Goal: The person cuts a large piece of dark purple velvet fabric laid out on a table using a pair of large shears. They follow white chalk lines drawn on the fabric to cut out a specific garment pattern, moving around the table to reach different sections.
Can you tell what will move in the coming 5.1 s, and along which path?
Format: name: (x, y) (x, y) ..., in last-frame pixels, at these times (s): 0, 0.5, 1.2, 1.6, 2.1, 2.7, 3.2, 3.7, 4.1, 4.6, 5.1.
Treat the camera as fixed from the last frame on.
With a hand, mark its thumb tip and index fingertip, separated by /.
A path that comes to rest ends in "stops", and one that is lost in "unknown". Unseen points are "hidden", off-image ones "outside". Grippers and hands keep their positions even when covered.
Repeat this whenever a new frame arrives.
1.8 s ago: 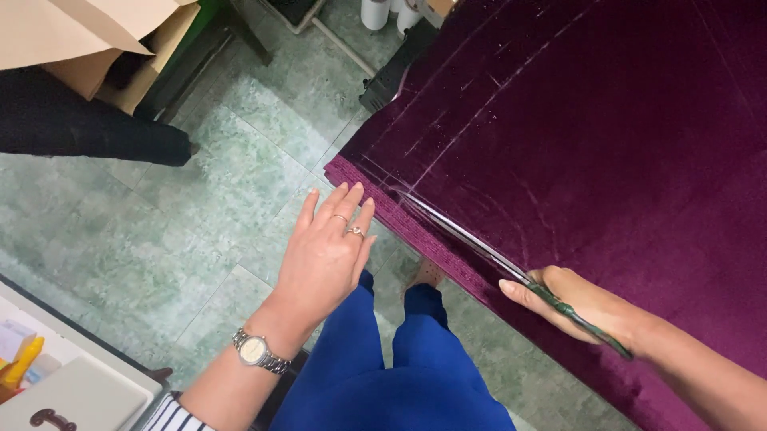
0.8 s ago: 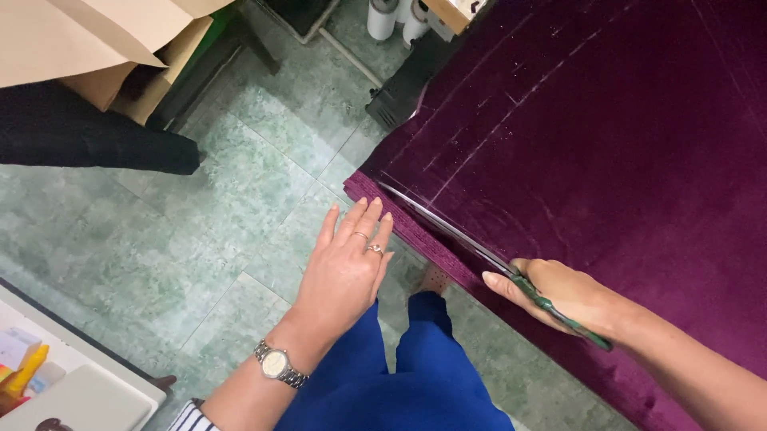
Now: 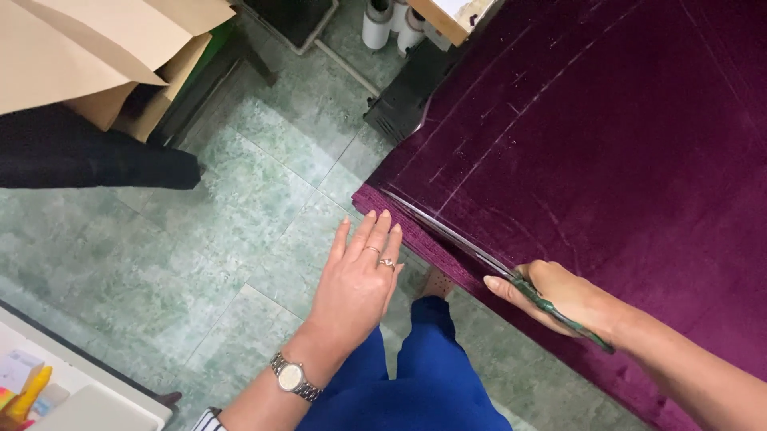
large green-handled shears: (497, 268) (529, 293) (538, 278) (505, 260) (480, 255) (603, 388) outside outside outside outside outside
long wide purple velvet offcut: (473, 281) (473, 281) (488, 286) (476, 279) (456, 270) (582, 353) (688, 416) (684, 418) outside outside outside
left hand: (400, 262)/(398, 230) (399, 256)/(396, 223) (373, 196)/(367, 198) (372, 194)/(370, 197) (376, 195)/(372, 197) (499, 319)/(510, 300) (648, 421)/(685, 423) (654, 429)/(665, 424) outside outside outside
right hand: (490, 283)/(530, 310) (515, 311)/(560, 335) (528, 297)/(571, 312) (501, 282)/(543, 297) (471, 271)/(512, 300) (586, 404)/outside outside outside outside outside outside

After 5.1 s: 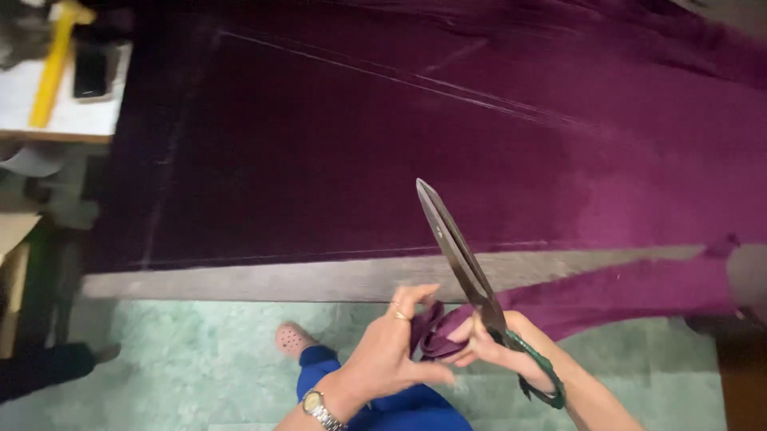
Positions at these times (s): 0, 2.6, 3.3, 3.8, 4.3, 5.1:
large green-handled shears: (483, 299) (328, 180) (205, 282) (132, 357) (77, 406) (74, 358)
long wide purple velvet offcut: (533, 311) outside outside outside stops
left hand: (455, 376)/(436, 294) outside outside (74, 176)/(86, 174) (75, 226)/(73, 243) (86, 240)/(75, 243)
right hand: (466, 343)/(452, 340) (297, 207)/(298, 216) (182, 298)/(189, 305) (113, 364)/(107, 396) (79, 416)/outside (49, 363)/(44, 392)

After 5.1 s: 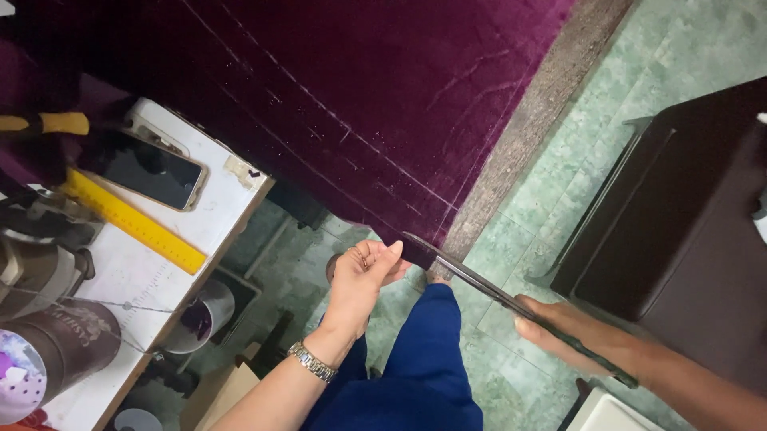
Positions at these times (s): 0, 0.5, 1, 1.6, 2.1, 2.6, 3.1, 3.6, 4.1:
large green-handled shears: (513, 305) (514, 308) (518, 312) (497, 296) (477, 285) (480, 282) (448, 265) (444, 262) (422, 251)
short narrow purple velvet offcut: (401, 245) (401, 249) (399, 250) (394, 245) (384, 238) (381, 235) (373, 229) (365, 223) (357, 219)
right hand: (512, 322)/(535, 337) (508, 323)/(528, 339) (512, 325)/(540, 343) (486, 309)/(517, 326) (471, 299)/(495, 318) (469, 298)/(505, 313) (438, 279)/(457, 308) (433, 277)/(466, 301) (405, 265)/(450, 280)

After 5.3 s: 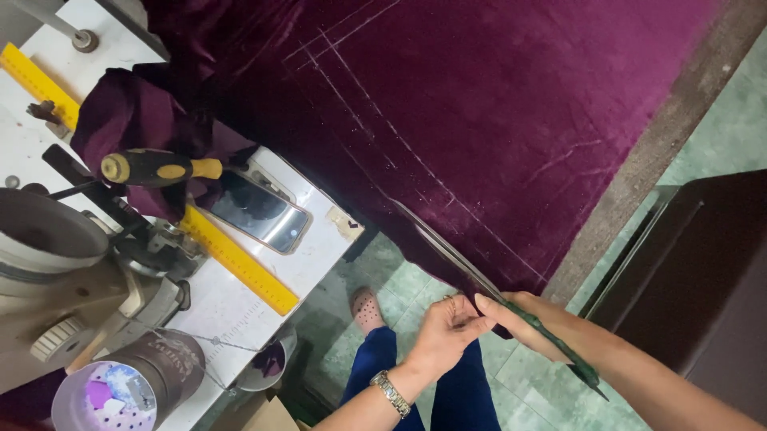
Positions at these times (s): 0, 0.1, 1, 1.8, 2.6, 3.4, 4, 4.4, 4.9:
large green-handled shears: (484, 283) (485, 283) (466, 268) (436, 247) (412, 225) (396, 203) (369, 176) (356, 158) (352, 151)
short narrow purple velvet offcut: (425, 257) (424, 256) (417, 249) (402, 240) (395, 232) (392, 226) (387, 220) stops
right hand: (474, 295)/(490, 335) (476, 301)/(511, 325) (451, 277)/(493, 323) (424, 257)/(466, 301) (399, 232)/(444, 272) (383, 207)/(429, 235) (353, 184)/(402, 211) (342, 164)/(383, 194) (338, 157)/(377, 187)

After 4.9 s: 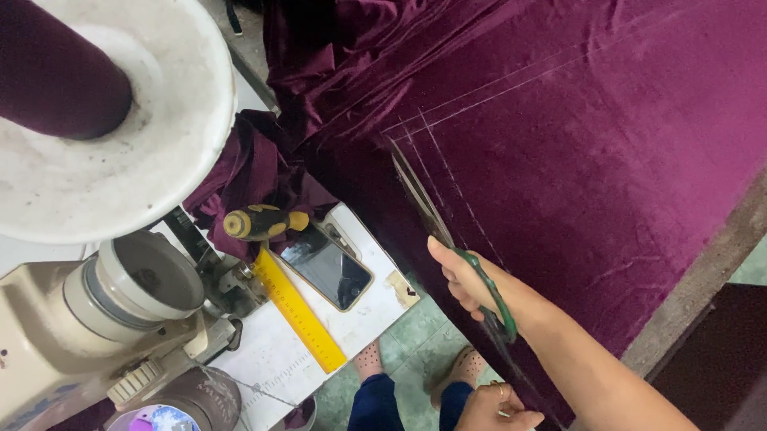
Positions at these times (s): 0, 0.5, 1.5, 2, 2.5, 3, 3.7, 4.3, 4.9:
large green-handled shears: (442, 235) (433, 216) (544, 221) (545, 176) (488, 134) (430, 101) (403, 113) (467, 116) (569, 187)
short narrow purple velvet offcut: (431, 281) (430, 277) (392, 252) (365, 213) (369, 209) (372, 200) (367, 199) (317, 301) (277, 414)
left hand: (540, 413)/(519, 419) (538, 409)/(520, 416) (416, 276)/(398, 301) (377, 233)/(371, 242) (377, 222)/(366, 215) (381, 223)/(371, 211) (394, 231)/(388, 209) (326, 328)/(305, 325) outside
right hand: (428, 237)/(461, 273) (417, 221)/(438, 259) (547, 228)/(582, 258) (557, 167)/(568, 210) (484, 112)/(499, 166) (438, 96)/(473, 94) (404, 101)/(436, 136) (483, 121)/(510, 146) (597, 195)/(587, 206)

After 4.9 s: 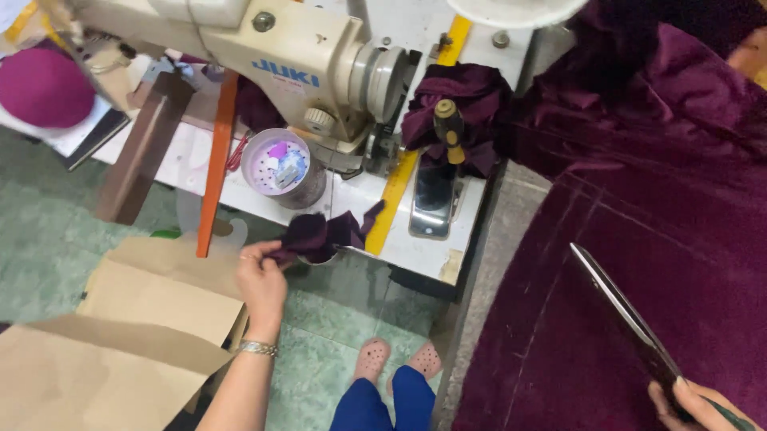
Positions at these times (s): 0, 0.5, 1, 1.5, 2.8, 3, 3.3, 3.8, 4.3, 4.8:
large green-handled shears: (654, 357) (635, 424) outside outside outside outside outside outside outside outside
short narrow purple velvet offcut: (321, 235) (339, 242) (351, 236) (313, 248) hidden hidden hidden hidden hidden hidden
left hand: (267, 263)/(281, 248) (339, 265)/(319, 249) (335, 253)/(340, 237) (293, 265)/(303, 238) outside outside outside outside outside outside
right hand: (672, 384)/(652, 387) outside outside outside outside outside outside outside outside outside

